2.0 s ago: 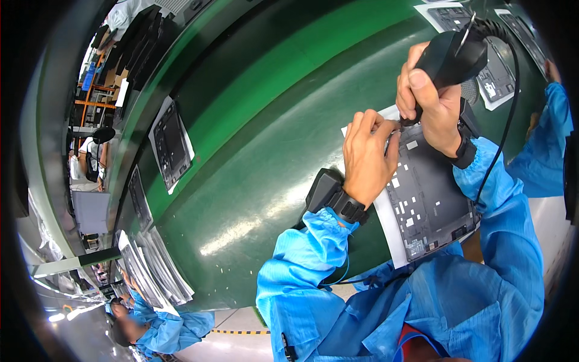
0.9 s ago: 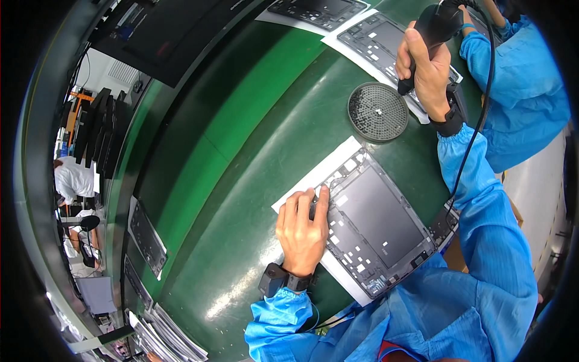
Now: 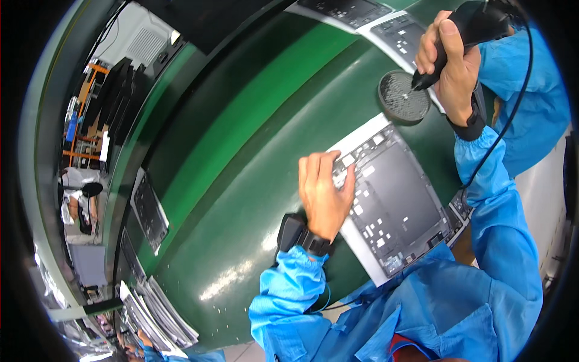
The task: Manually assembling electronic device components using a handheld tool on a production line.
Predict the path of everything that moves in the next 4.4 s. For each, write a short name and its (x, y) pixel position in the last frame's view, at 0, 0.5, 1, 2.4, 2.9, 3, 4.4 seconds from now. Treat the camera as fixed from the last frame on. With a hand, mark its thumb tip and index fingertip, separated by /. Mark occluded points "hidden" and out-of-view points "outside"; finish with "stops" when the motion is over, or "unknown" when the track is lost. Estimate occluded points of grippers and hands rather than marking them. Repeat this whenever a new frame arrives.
black corded electric screwdriver: (460, 36) (336, 117) (336, 116) (328, 126) (409, 22) stops
dark laptop casing on white sheet: (393, 199) (394, 210) (392, 211) (391, 211) (391, 200) (393, 200) (215, 125)
dark laptop casing on white sheet: (342, 9) (342, 9) (342, 9) (342, 9) (342, 9) (342, 9) (313, 25)
left hand: (349, 166)/(340, 156) (354, 164)/(336, 158) (354, 164)/(337, 157) (353, 165)/(338, 158) (352, 168)/(346, 163) (352, 169)/(346, 164) (163, 131)/(156, 137)
right hand: (443, 23)/(430, 25) (325, 114)/(323, 108) (324, 115)/(322, 108) (315, 123)/(320, 130) (407, 68)/(398, 51) (423, 79)/(416, 65) (347, 45)/(343, 40)

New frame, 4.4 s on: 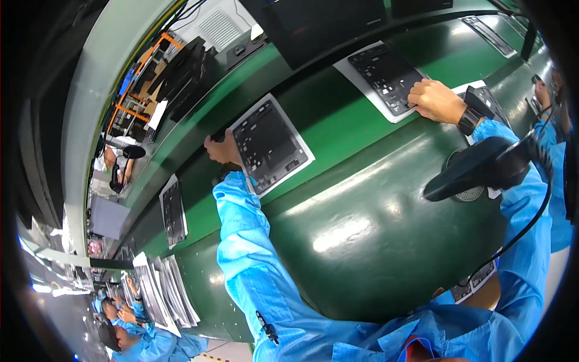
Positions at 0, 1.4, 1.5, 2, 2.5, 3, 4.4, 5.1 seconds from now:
black corded electric screwdriver: (478, 167) (524, 136) (520, 134) (515, 126) (518, 129) (451, 173) (439, 181) (441, 180)
dark laptop casing on white sheet: (269, 145) (242, 180) stops
dark laptop casing on white sheet: (386, 77) (430, 246) (429, 245) (428, 241) (428, 242) (428, 249) stops
left hand: (215, 135)/(206, 138) (401, 211)/(397, 199) (401, 208)/(398, 200) stops
right hand: (413, 107)/(411, 102) (503, 121)/(497, 115) (501, 121)/(495, 117) (499, 115)/(491, 113) (503, 116)/(496, 114) (426, 163)/(418, 169) (418, 169)/(413, 174) (416, 173)/(415, 167)

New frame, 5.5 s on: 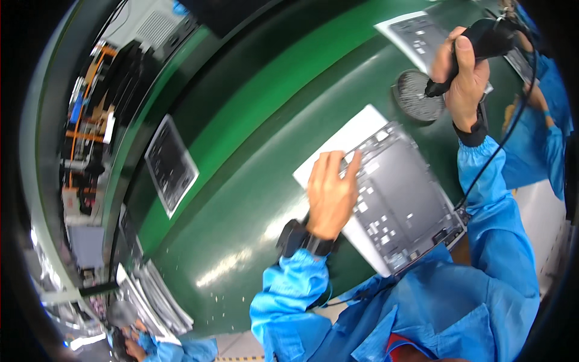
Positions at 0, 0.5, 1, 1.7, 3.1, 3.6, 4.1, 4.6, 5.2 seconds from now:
black corded electric screwdriver: (475, 47) (479, 41) (478, 42) (478, 41) (344, 117) (345, 118) (343, 118) (346, 117) (506, 41)
dark laptop casing on white sheet: (401, 197) (402, 194) (401, 194) (402, 195) (391, 211) (391, 210) (390, 211) (390, 211) (396, 204)
left hand: (349, 172)/(358, 153) (347, 170)/(357, 157) (349, 170)/(357, 158) (350, 169)/(357, 157) (356, 161)/(340, 154) (357, 161)/(343, 154) (356, 160)/(341, 156) (357, 162)/(343, 155) (352, 171)/(347, 161)
right hand: (459, 39)/(446, 36) (461, 38)/(454, 38) (459, 39)/(452, 39) (458, 39)/(452, 41) (325, 117)/(323, 124) (328, 128)/(328, 114) (324, 124)/(327, 125) (327, 123)/(328, 122) (429, 73)/(419, 54)

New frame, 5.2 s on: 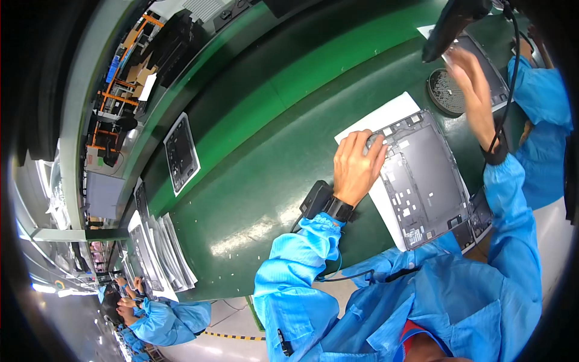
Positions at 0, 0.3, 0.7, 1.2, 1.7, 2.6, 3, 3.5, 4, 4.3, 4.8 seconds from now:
black corded electric screwdriver: (452, 23) (452, 23) (452, 23) (452, 23) (452, 23) (482, 30) (498, 44) (491, 49) (484, 45) stops
dark laptop casing on white sheet: (421, 179) (427, 183) (417, 174) (294, 92) (289, 62) stops
dark laptop casing on white sheet: (477, 65) (477, 65) (477, 65) (479, 63) (476, 53) (346, 59) (410, 154) (422, 156) (427, 155) stops
left hand: (384, 147)/(381, 137) (377, 146)/(373, 135) (341, 131)/(335, 127) (267, 75)/(256, 71) (386, 43)/(392, 50) (339, 75)/(340, 69) (399, 190)/(389, 175) (387, 123)/(383, 114) (394, 125)/(394, 115) unknown
right hand: (456, 70)/(450, 55) (451, 174)/(457, 157) (435, 168)/(442, 148) (488, 117)/(496, 100) (483, 96)/(487, 90) (464, 18)/(462, 11) (492, 37)/(486, 40) (484, 43)/(476, 42) (472, 38)/(468, 44) stops

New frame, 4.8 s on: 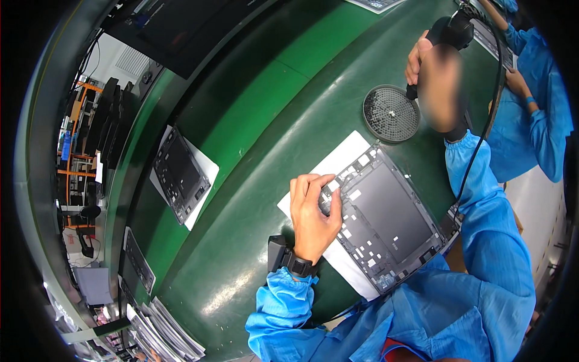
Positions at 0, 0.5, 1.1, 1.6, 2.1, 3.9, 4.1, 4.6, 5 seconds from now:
black corded electric screwdriver: (443, 41) (448, 45) (390, 86) (388, 87) (387, 86) (449, 48) (448, 45) (450, 41) (362, 101)
right hand: (418, 41)/(418, 48) (424, 45)/(408, 43) (322, 137)/(324, 142) (321, 139)/(324, 145) (321, 140)/(321, 127) (431, 42)/(425, 49) (428, 41)/(425, 48) (431, 38)/(423, 46) (304, 152)/(300, 135)

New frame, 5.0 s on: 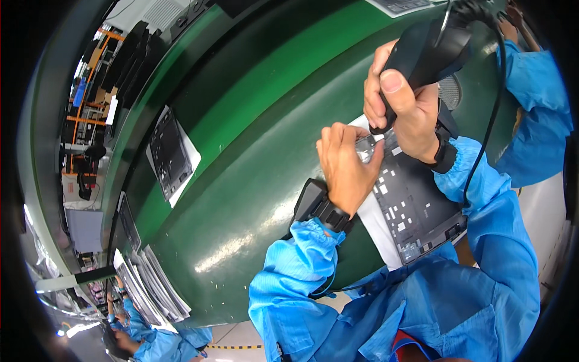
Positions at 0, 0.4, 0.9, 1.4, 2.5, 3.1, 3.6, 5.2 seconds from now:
black corded electric screwdriver: (421, 62) (414, 66) (406, 71) (403, 76) (406, 76) (490, 25) stops
dark laptop casing on white sheet: (414, 195) (407, 198) (406, 200) (404, 200) (406, 199) (424, 199) (420, 193) (213, 93)
dark laptop casing on white sheet: (400, 5) (400, 5) (400, 5) (400, 5) (400, 5) (400, 5) (400, 5) outside
left hand: (378, 145)/(364, 136) (380, 144)/(363, 134) (379, 144)/(364, 135) (378, 144)/(366, 136) (379, 144)/(365, 135) (376, 148)/(369, 141) (331, 145)/(320, 134) (329, 16)/(326, 19)

